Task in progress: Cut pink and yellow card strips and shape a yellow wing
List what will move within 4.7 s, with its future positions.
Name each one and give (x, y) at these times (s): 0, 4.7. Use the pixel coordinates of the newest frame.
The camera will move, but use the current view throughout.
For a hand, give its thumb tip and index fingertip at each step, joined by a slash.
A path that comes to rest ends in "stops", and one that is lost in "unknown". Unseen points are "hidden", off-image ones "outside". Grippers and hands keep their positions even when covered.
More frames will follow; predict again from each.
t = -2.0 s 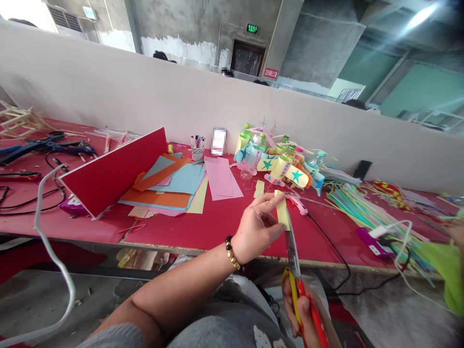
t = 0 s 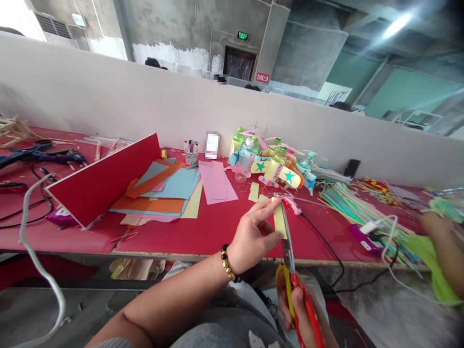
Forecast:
yellow card strip (wing): (279, 219) (256, 239)
left hand: (282, 238)/(284, 200) (270, 228)/(258, 228)
right hand: (293, 287)/(280, 291) (300, 304)/(293, 307)

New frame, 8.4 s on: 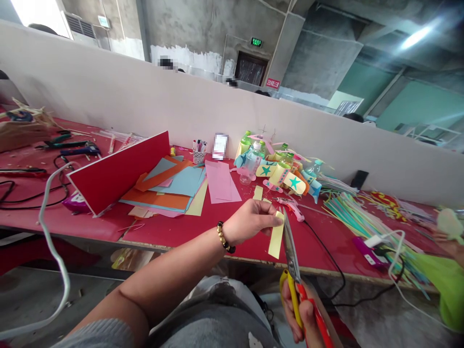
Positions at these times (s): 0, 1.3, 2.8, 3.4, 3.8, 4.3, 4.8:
yellow card strip (wing): (276, 236) (266, 240) (252, 239) (253, 237) (253, 216) (248, 204) (252, 209)
red and yellow scissors: (295, 276) (298, 279) (291, 282) (293, 279) (291, 256) (273, 224) (278, 228)
left hand: (287, 222)/(278, 225) (280, 230)/(269, 227) (267, 237)/(256, 228) (266, 231)/(258, 228) (253, 206)/(251, 207) (245, 198)/(242, 199) (250, 205)/(248, 203)
right hand: (306, 303)/(286, 309) (296, 294)/(300, 308) (296, 307)/(297, 316) (294, 305)/(296, 315) (289, 267)/(299, 274) (269, 218)/(266, 216) (252, 213)/(251, 220)

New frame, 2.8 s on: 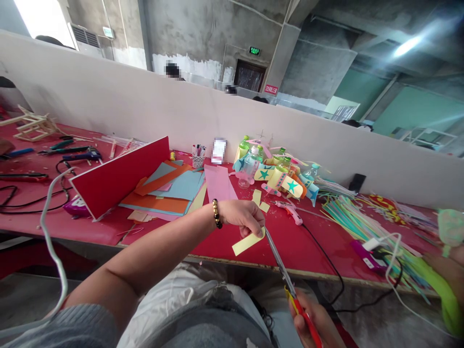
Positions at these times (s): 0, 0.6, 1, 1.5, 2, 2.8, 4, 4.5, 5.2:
yellow card strip (wing): (248, 242) (250, 240) (251, 219) (246, 208) (249, 212) (239, 208) (233, 204) (234, 206) (237, 209)
red and yellow scissors: (289, 286) (291, 283) (290, 260) (271, 227) (276, 232) stops
left hand: (263, 239)/(252, 230) (262, 233)/(254, 231) (251, 209)/(248, 210) (242, 202)/(240, 202) (247, 208)/(246, 206) (241, 201)/(238, 204) (236, 195)/(231, 200) (238, 198)/(232, 203) (242, 200)/(235, 207)
right hand: (292, 310)/(294, 319) (290, 308)/(293, 318) (287, 270)/(296, 277) (266, 221)/(264, 219) (250, 216)/(249, 223) (243, 224)/(245, 229) unknown

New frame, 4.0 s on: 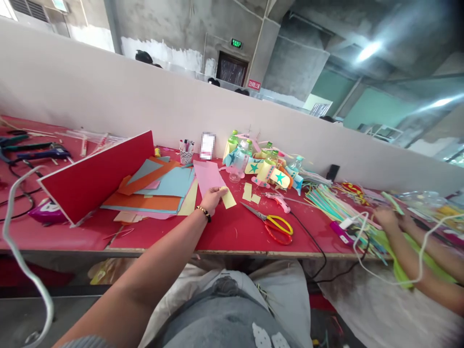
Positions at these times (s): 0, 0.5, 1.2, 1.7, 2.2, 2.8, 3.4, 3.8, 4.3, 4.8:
yellow card strip (wing): (228, 197) (228, 199) (232, 201) (238, 205) (239, 207) (241, 209) (238, 209) (241, 217) (245, 205) (247, 205)
red and yellow scissors: (268, 220) (268, 220) (268, 220) (264, 218) (255, 197) (249, 197) (243, 190) stops
left hand: (230, 188)/(225, 193) (232, 191)/(226, 196) (237, 192)/(230, 199) (241, 196)/(233, 205) (241, 200)/(234, 209) (244, 202)/(237, 210) (241, 202)/(234, 209) (249, 213)/(238, 217) (242, 203)/(239, 210) (243, 201)/(242, 206)

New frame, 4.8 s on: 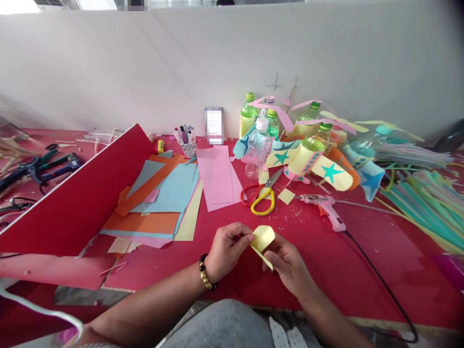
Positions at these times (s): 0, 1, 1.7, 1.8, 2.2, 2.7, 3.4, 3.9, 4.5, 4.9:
yellow card strip (wing): (262, 243) (267, 262) (272, 247) (271, 247) (271, 243) stops
pink hot glue gun: (326, 207) (326, 207) (326, 207) (326, 207) (326, 207) (325, 206) (326, 237) (322, 268) (311, 259) (308, 255)
left hand: (254, 236)/(254, 241) (263, 250)/(265, 250) (265, 267)/(272, 256) (267, 268)/(271, 257) (265, 269)/(272, 257) (264, 269)/(273, 256) (267, 270)/(273, 254) (269, 272)/(276, 253) stops
right hand: (263, 250)/(260, 247) (267, 247)/(270, 255) (268, 239)/(270, 242) (269, 237)/(270, 240) (287, 253)/(278, 250) (327, 213)/(334, 212) (333, 248)/(318, 243) (317, 290)/(313, 275) (308, 276)/(306, 268) (305, 272)/(305, 262)

